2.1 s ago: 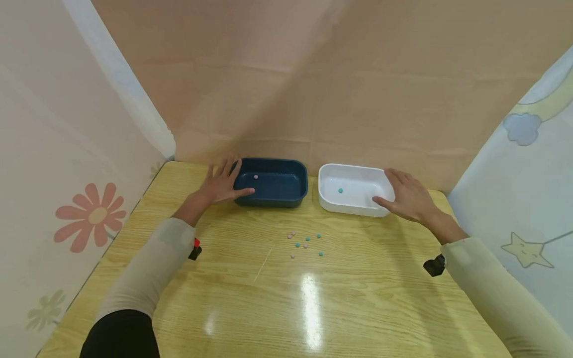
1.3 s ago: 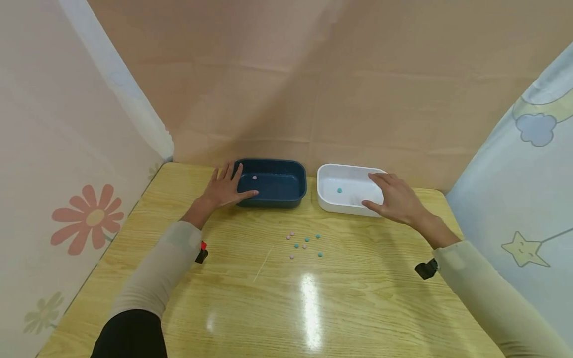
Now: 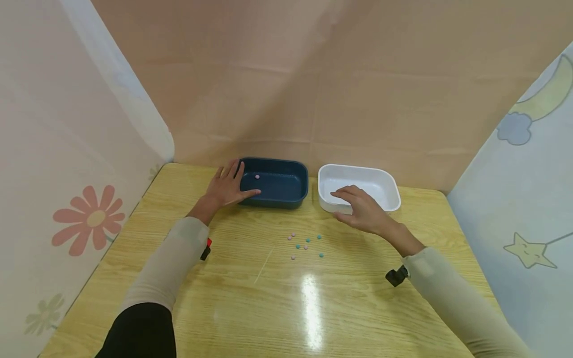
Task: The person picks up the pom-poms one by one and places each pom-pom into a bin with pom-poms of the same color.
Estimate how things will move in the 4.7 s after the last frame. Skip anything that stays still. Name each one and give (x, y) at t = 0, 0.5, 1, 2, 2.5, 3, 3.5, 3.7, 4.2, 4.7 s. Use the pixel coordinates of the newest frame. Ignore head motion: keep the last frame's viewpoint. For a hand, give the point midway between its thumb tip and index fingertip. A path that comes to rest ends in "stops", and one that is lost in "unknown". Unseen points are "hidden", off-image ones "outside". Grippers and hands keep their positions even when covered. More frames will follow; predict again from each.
small pink pom-pom: (294, 236) (294, 236) (294, 236) (294, 236) (294, 236) (293, 235) (293, 234) (294, 233) (294, 225) (298, 213)
right hand: (338, 206) (324, 215) (314, 222) (300, 235) (297, 238) (295, 239) (296, 238) (297, 236) (298, 228) (302, 216)

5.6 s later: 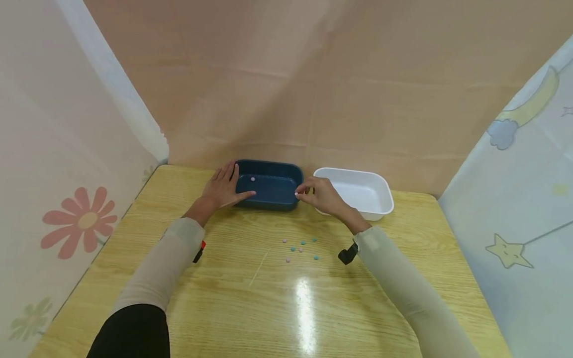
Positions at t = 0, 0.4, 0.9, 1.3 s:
small pink pom-pom: (296, 194) (297, 189) (297, 181) (294, 177)
right hand: (300, 196) (300, 189) (300, 182) (298, 179)

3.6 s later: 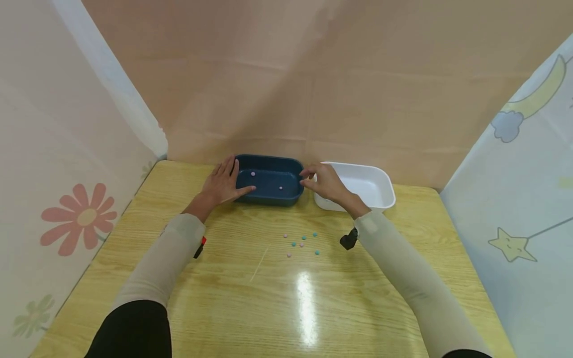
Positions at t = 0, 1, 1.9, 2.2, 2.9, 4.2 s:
right hand: (305, 179) (304, 193) (297, 217) (294, 223) (290, 231) (286, 239)

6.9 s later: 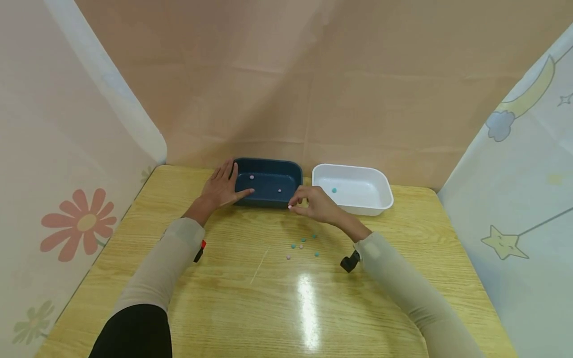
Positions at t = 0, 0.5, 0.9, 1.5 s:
small pink pom-pom: (290, 207) (293, 194) (296, 187) (298, 179)
right hand: (294, 210) (297, 198) (299, 189) (301, 180)

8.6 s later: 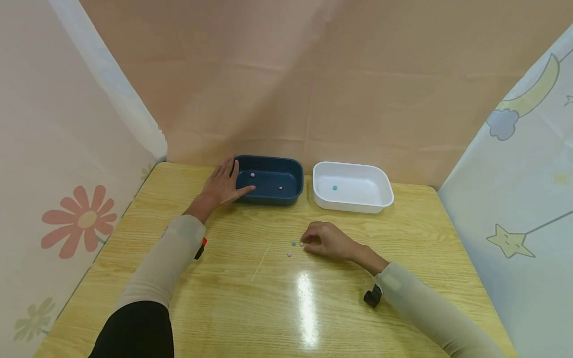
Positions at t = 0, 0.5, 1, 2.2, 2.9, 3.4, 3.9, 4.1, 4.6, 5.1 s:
small pink pom-pom: (302, 244) (301, 244) (301, 244) (302, 237) (303, 223) (302, 211) (303, 199) (302, 193) (300, 184) (298, 178)
right hand: (306, 249) (305, 249) (305, 250) (306, 241) (307, 228) (307, 215) (306, 201) (305, 196) (302, 186) (302, 179)

